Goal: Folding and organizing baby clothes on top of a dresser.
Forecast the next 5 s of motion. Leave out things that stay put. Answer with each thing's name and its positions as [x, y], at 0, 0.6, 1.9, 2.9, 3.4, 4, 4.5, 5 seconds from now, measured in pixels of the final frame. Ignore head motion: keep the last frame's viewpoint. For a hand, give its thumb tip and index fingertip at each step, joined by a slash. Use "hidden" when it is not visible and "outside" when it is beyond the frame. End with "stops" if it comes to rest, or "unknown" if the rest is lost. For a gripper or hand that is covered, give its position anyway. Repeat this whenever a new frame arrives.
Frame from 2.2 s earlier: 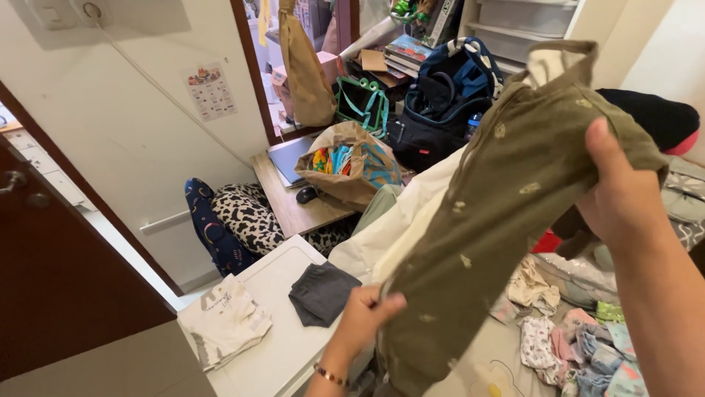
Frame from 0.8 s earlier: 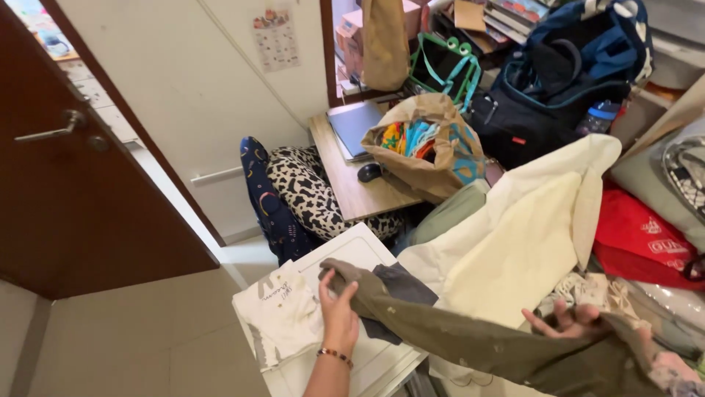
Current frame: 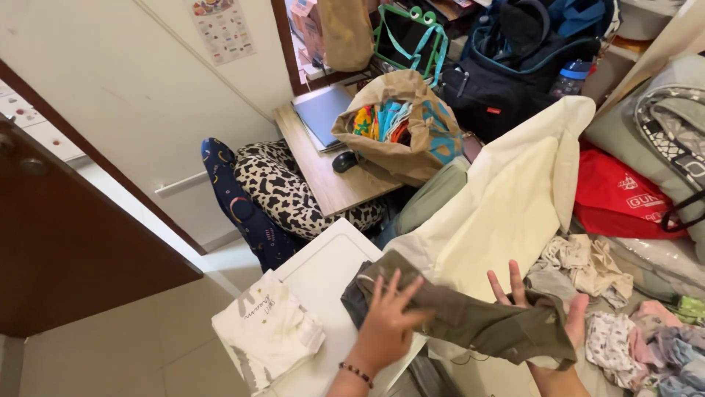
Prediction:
olive green zip-up baby romper: [468, 320] [470, 322] [342, 329] [324, 336] [316, 329] [318, 324] [320, 325] [311, 328]
left hand: [399, 314]/[416, 310] [374, 279]/[355, 275] [248, 326]/[223, 320] [203, 340]/[180, 320] [211, 351]/[193, 346] [208, 357]/[200, 350] [208, 349]/[203, 348] [206, 367]/[188, 340]
right hand: [588, 299]/[551, 305] [584, 286]/[510, 283] [435, 237]/[439, 259] [412, 263]/[403, 240] [372, 239]/[381, 242] [347, 223]/[345, 219] [335, 221]/[334, 223] [368, 265]/[359, 258]

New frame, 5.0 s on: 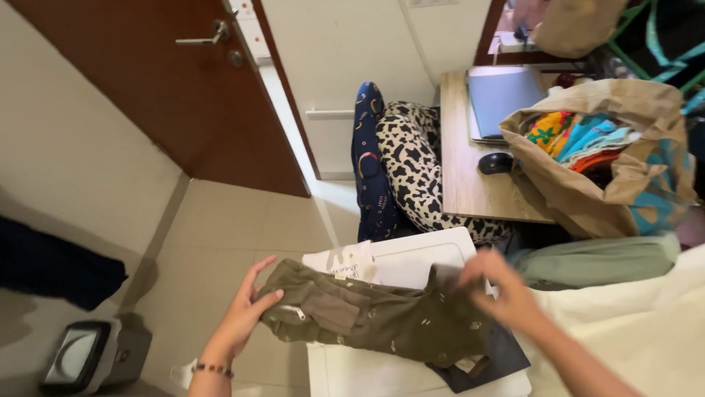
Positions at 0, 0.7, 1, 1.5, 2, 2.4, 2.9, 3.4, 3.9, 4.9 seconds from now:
olive green zip-up baby romper: [380, 320] [371, 312] [339, 308] [320, 302] [329, 305] [352, 307] [357, 321] [344, 286] [339, 264] [336, 284]
left hand: [282, 295]/[278, 262] [282, 304]/[290, 270] [293, 294]/[301, 272] [288, 304]/[298, 285] [290, 278]/[306, 271] [313, 312]/[308, 275] [338, 309]/[348, 300] [323, 256]/[309, 240] [348, 291]/[350, 261] [347, 221]/[346, 225]
right hand: [468, 295]/[463, 283] [450, 319]/[477, 314] [379, 309]/[399, 282] [392, 320]/[388, 319] [369, 353]/[380, 314] [388, 319]/[392, 298] [375, 314]/[389, 288] [365, 269]/[373, 248] [354, 297]/[359, 267] [343, 316]/[332, 285]

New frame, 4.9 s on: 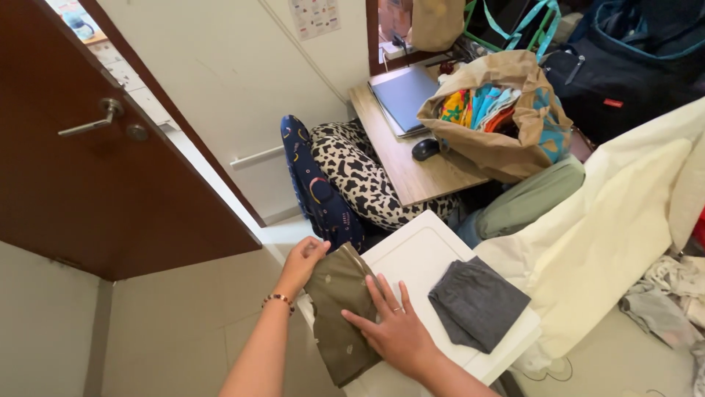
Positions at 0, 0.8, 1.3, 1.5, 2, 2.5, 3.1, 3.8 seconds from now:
olive green zip-up baby romper: [344, 309] [350, 310] [360, 321] [361, 308] [391, 354] [394, 353] [394, 366] [398, 378]
white baby shirt with lettering: [318, 300] [318, 300] [318, 300] [318, 300] [318, 300] [318, 300] [318, 300] [352, 327]
left hand: [327, 246]/[326, 250] [346, 271]/[337, 256] [363, 279]/[354, 266] [355, 264]/[350, 257] [377, 321]/[394, 287] [349, 349]/[380, 324] [409, 384]/[401, 354] [332, 283]/[310, 268]
right hand: [366, 335]/[345, 309] [356, 340]/[364, 288] [374, 313]/[371, 274] [386, 337]/[375, 297] [425, 377]/[393, 328] [411, 351]/[398, 334] [417, 390]/[412, 352] [425, 376]/[406, 356]

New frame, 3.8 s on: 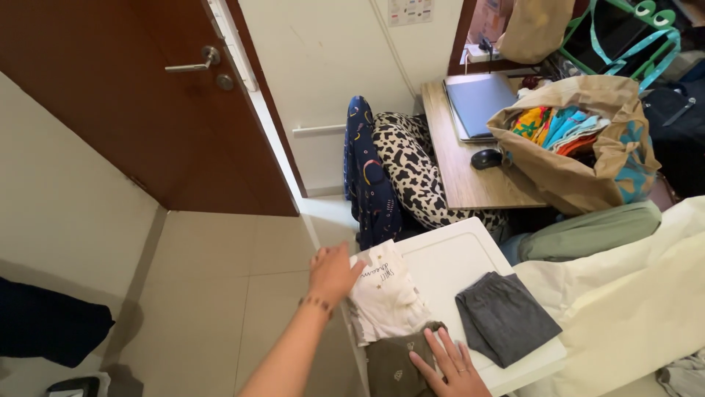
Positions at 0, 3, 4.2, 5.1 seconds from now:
olive green zip-up baby romper: [402, 366] [525, 327] [395, 275] [404, 278]
white baby shirt with lettering: [386, 292] [391, 277] hidden hidden
left hand: [365, 259]/[347, 241] [383, 330]/[418, 294] [408, 315]/[395, 262] [401, 316]/[404, 273]
right hand: [429, 373]/[415, 349] [527, 380]/[539, 351] [408, 313]/[404, 270] [423, 299]/[440, 244]

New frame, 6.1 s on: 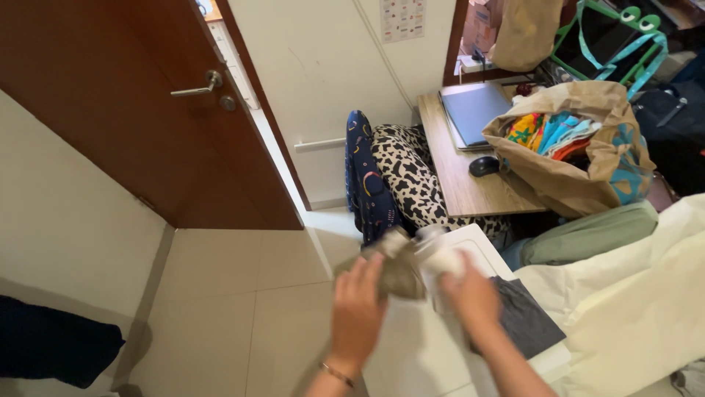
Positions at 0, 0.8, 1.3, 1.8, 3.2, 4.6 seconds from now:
olive green zip-up baby romper: [394, 276] [410, 319] stops
white baby shirt with lettering: [438, 262] [383, 279] [396, 290] [392, 285] hidden hidden
left hand: [384, 294]/[374, 257] [393, 318]/[388, 291] [409, 302]/[388, 269] [406, 303]/[371, 257] outside outside
right hand: [444, 277]/[457, 252] [400, 319]/[389, 310] [415, 299]/[407, 275] [411, 292]/[411, 257] outside outside

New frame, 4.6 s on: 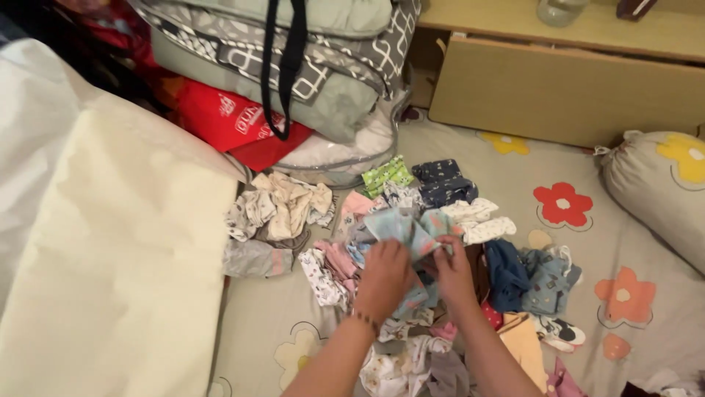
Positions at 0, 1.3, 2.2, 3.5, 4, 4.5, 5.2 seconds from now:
mint baby pants with orange print: [413, 237] hidden outside outside outside outside outside
left hand: [407, 264]/[405, 254] outside outside outside outside outside outside

